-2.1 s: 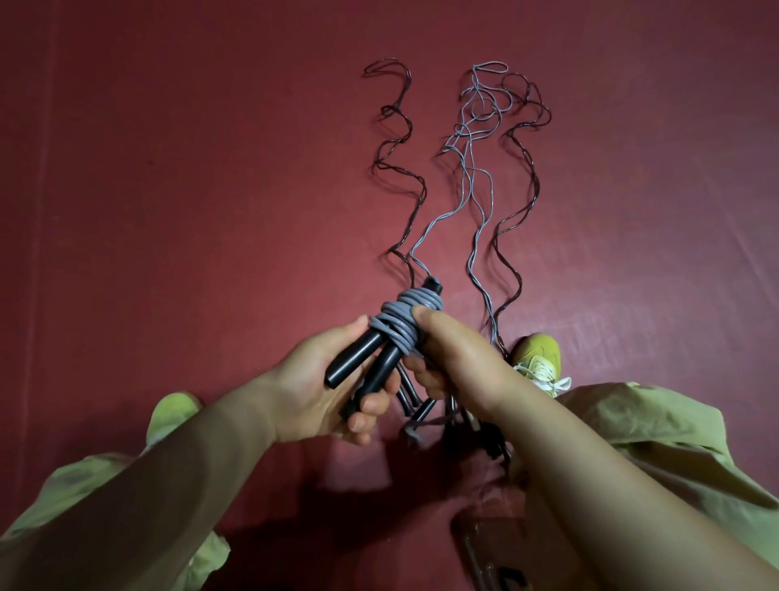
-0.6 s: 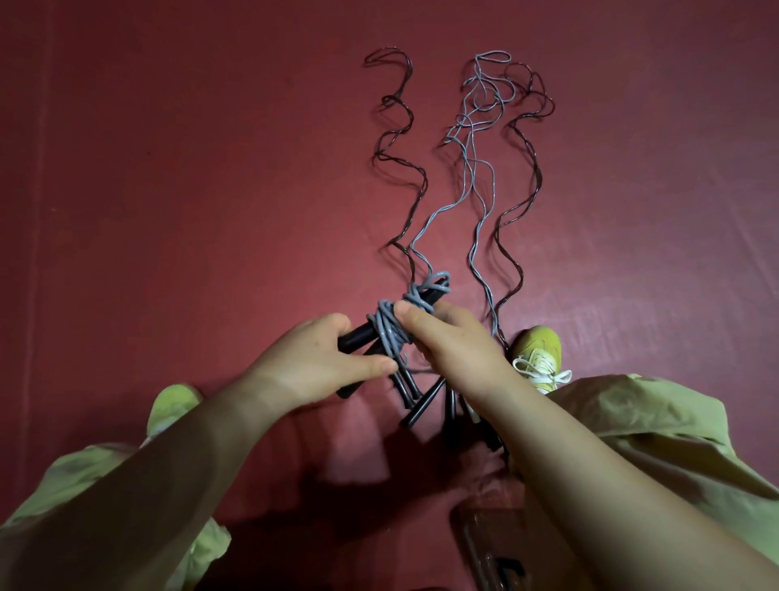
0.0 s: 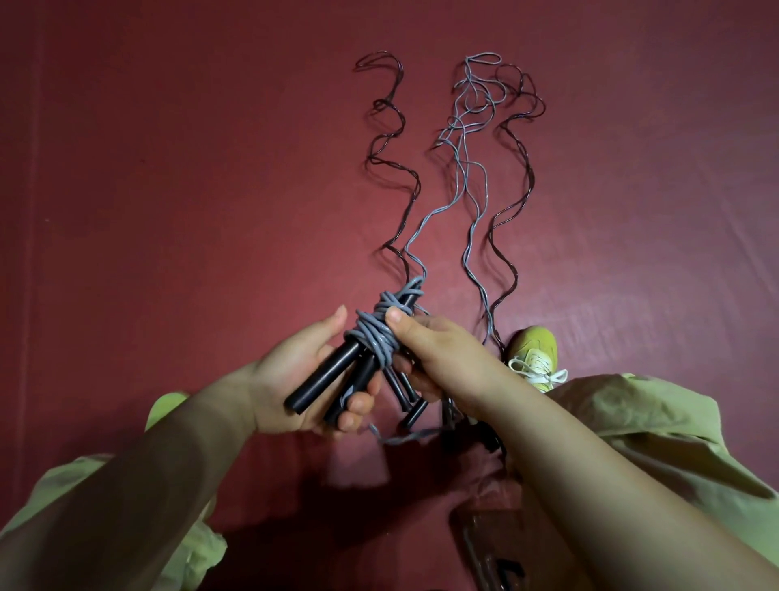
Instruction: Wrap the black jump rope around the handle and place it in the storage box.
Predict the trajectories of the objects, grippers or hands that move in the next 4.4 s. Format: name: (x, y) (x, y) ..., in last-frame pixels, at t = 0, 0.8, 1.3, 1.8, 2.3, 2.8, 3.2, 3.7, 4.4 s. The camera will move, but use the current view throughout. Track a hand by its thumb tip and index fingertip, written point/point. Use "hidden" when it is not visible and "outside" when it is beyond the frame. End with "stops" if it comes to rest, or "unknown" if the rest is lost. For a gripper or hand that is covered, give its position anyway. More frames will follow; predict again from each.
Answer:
gray jump rope with black handles: (371, 339) (381, 325) (381, 337) (372, 343) (378, 339) (376, 333) (384, 336) (382, 336) (376, 331)
left hand: (349, 303)/(375, 388) (377, 336)/(351, 353) (406, 366)/(361, 353) (368, 304)/(381, 399) (370, 312)/(378, 384) (393, 352)/(342, 356) (357, 309)/(407, 413) (378, 311)/(378, 400) (382, 349)/(337, 348)
right hand: (382, 308)/(401, 353) (390, 299)/(394, 352) (389, 304)/(405, 335) (381, 319)/(391, 348) (388, 299)/(412, 348) (379, 303)/(405, 342) (408, 315)/(396, 324) (399, 299)/(416, 353) (389, 300)/(393, 361)

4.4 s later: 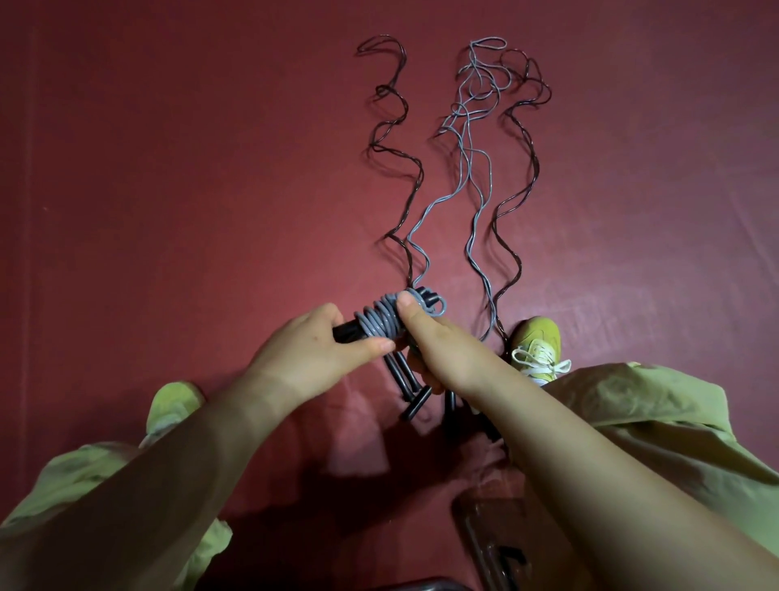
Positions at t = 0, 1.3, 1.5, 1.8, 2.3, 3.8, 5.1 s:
gray jump rope with black handles: (382, 319) (386, 302) (382, 305) (384, 328) (400, 331) (363, 309) (368, 316)
left hand: (388, 338)/(342, 337) (384, 301)/(370, 349) (377, 316)/(367, 339) (394, 361)/(352, 340) (385, 304)/(418, 399) (371, 336)/(377, 276) (372, 329)/(390, 293)
right hand: (396, 288)/(399, 350) (399, 286)/(413, 350) (399, 285)/(406, 352) (389, 289)/(393, 340) (411, 300)/(427, 320) (395, 287)/(387, 331) (420, 301)/(401, 282)

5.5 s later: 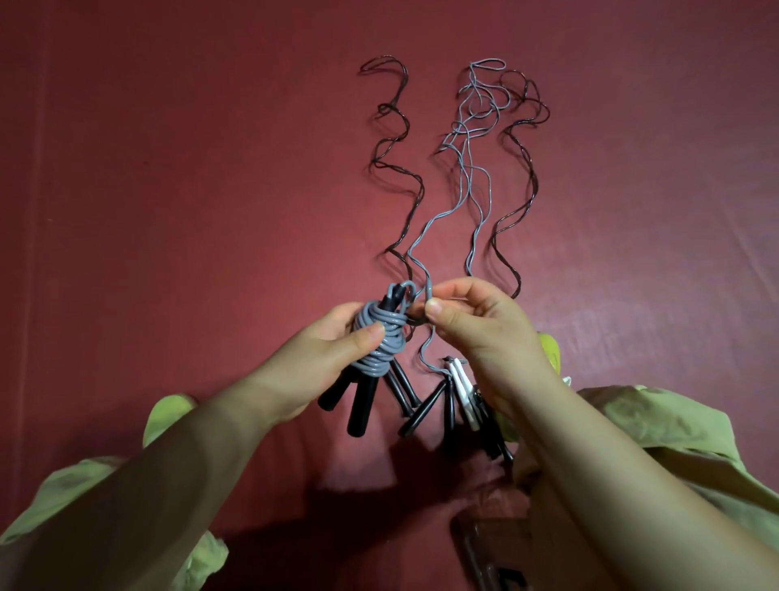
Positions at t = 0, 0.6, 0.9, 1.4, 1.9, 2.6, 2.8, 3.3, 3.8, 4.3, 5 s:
gray jump rope with black handles: (377, 344) (376, 363) (379, 384) (373, 407) (377, 369) (377, 372) (377, 373) (384, 375) (580, 468) outside (609, 540)
left hand: (380, 331)/(392, 314) (393, 371)/(388, 320) (393, 394)/(411, 321) (397, 420)/(423, 345) (383, 353)/(392, 298) (387, 359)/(394, 302) (386, 365)/(393, 308) (398, 378)/(402, 311) (578, 413)/(549, 342) outside (685, 561)/(630, 510)
right hand: (420, 306)/(427, 297) (406, 330)/(411, 344) (403, 342)/(419, 348) (391, 359)/(402, 374) (412, 325)/(394, 318) (408, 328)/(398, 331) (398, 330)/(405, 337) (407, 320)/(401, 339) (637, 329)/(582, 334) outside (609, 549)/(622, 544)

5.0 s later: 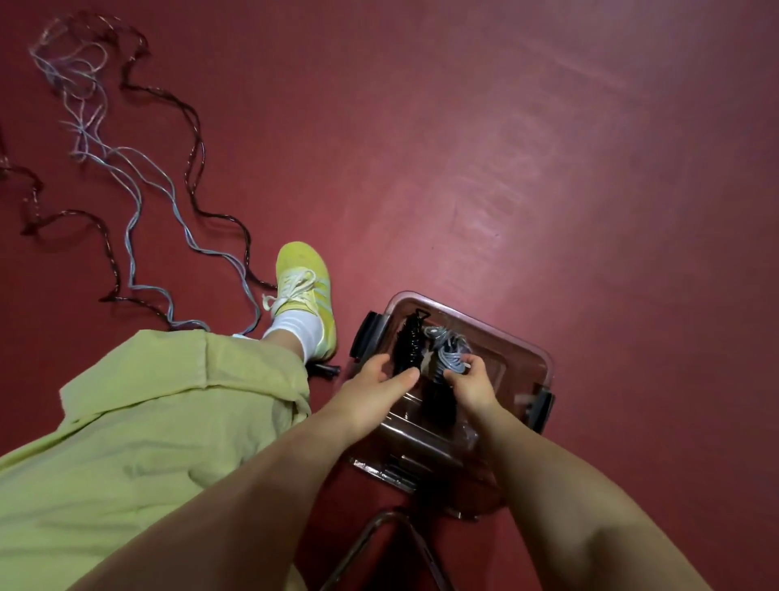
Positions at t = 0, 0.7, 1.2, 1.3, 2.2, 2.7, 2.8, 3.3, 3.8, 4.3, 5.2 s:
gray jump rope with black handles: (448, 363) (207, 541) hidden hidden hidden hidden hidden hidden hidden hidden hidden
black jump rope: (97, 223) (97, 223) (97, 223) (97, 223) (177, 393) (7, 441) outside (47, 517) outside (86, 470) (49, 443)
left hand: (416, 368)/(389, 351) outside outside (6, 476)/(31, 459) (76, 475)/(106, 472) outside outside outside outside outside outside
right hand: (443, 374)/(454, 359) outside/(9, 324) outside (42, 423)/(44, 426) (82, 442)/(80, 448) outside outside outside outside outside outside

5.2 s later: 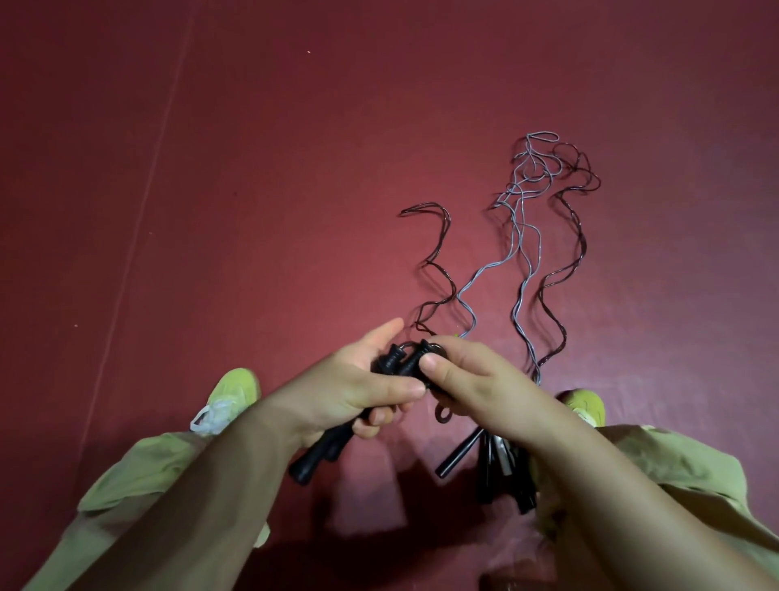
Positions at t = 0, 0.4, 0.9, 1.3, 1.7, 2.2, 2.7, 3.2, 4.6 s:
black jump rope: (396, 366) (395, 364) (395, 367) (398, 383) (387, 361) (405, 395) (455, 404) (399, 350) (382, 330)
left hand: (424, 395)/(412, 316) (442, 374)/(424, 331) (413, 380)/(405, 368) (430, 397)/(417, 386) (410, 366)/(413, 348) (427, 411)/(422, 395) (479, 418)/(463, 427) (424, 364)/(404, 314) (388, 353)/(390, 366)
right hand: (416, 354)/(414, 377) (403, 352)/(426, 389) (420, 342)/(412, 342) (405, 364)/(408, 374) (415, 337)/(412, 369) (435, 398)/(428, 404) (417, 365)/(456, 371) (416, 340)/(421, 370) (407, 367)/(417, 385)

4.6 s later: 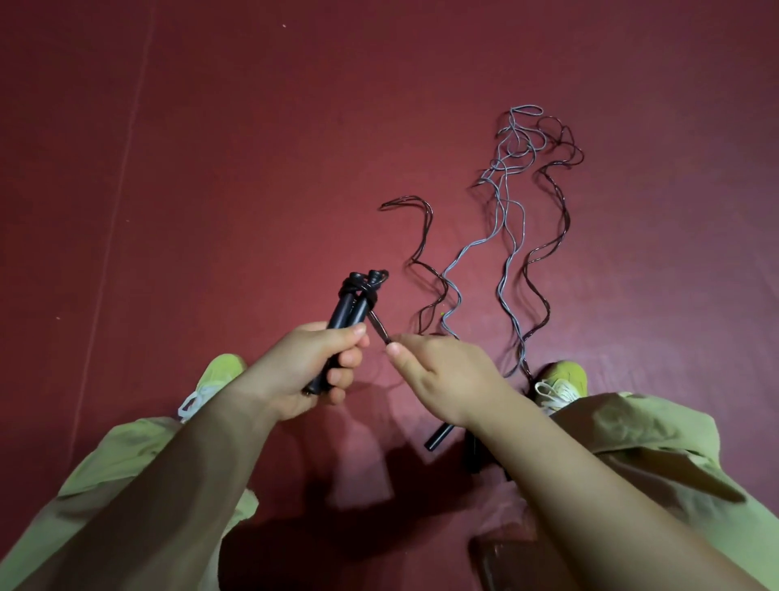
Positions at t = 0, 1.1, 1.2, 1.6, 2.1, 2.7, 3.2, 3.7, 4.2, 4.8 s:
black jump rope: (355, 305) (440, 397) (410, 335) (396, 320) (390, 318) (408, 323) (400, 322) (399, 309) (395, 325) (407, 319)
left hand: (366, 329)/(368, 341) (441, 460)/(433, 463) (424, 387)/(413, 391) (378, 301)/(401, 361) (375, 322)/(351, 356) (393, 329)/(409, 397) (377, 315)/(388, 376) (376, 316)/(374, 360) (385, 341)/(362, 347) (381, 315)/(403, 390)
right hand: (384, 341)/(396, 359) (420, 355)/(423, 371) (446, 289)/(394, 325) (411, 308)/(408, 354) (392, 306)/(381, 348) (416, 315)/(405, 324) (412, 309)/(397, 343) (407, 304)/(421, 361) (397, 305)/(389, 358) (425, 313)/(393, 325)

